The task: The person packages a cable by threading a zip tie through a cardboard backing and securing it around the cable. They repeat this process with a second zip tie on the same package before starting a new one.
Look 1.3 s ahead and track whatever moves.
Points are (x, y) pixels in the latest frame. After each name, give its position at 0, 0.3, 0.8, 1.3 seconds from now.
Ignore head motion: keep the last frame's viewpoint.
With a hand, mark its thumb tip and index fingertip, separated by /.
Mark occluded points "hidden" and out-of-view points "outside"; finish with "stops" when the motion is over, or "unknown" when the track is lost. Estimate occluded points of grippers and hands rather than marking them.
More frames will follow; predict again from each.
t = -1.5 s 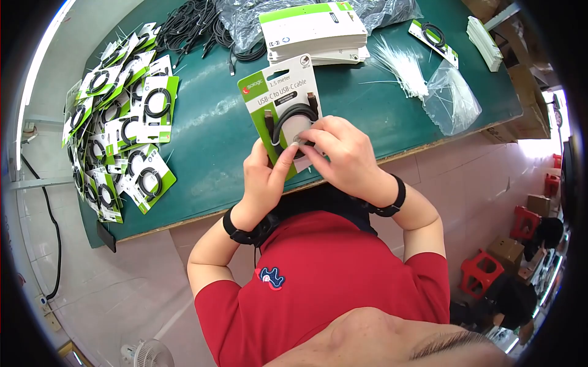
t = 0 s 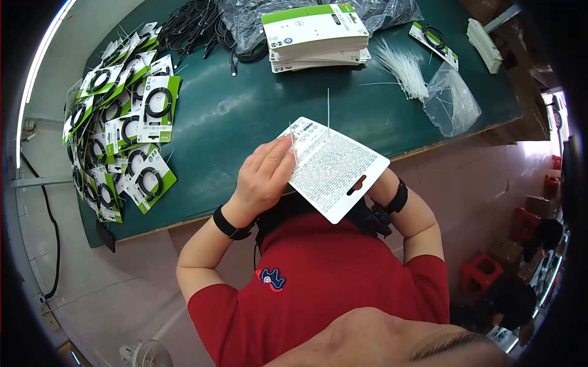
green and white cardboard backing with coiled black cable: (331, 167) (329, 165) (288, 116) (282, 118)
white zip tie: (328, 115) (325, 111) (309, 161) (307, 135)
left hand: (289, 165)/(290, 154) (287, 165)/(289, 151) (284, 153)/(280, 136) (275, 133)/(282, 129)
right hand: (322, 152)/(300, 142) (321, 146)/(298, 138) (314, 167)/(310, 161) (312, 142)/(311, 138)

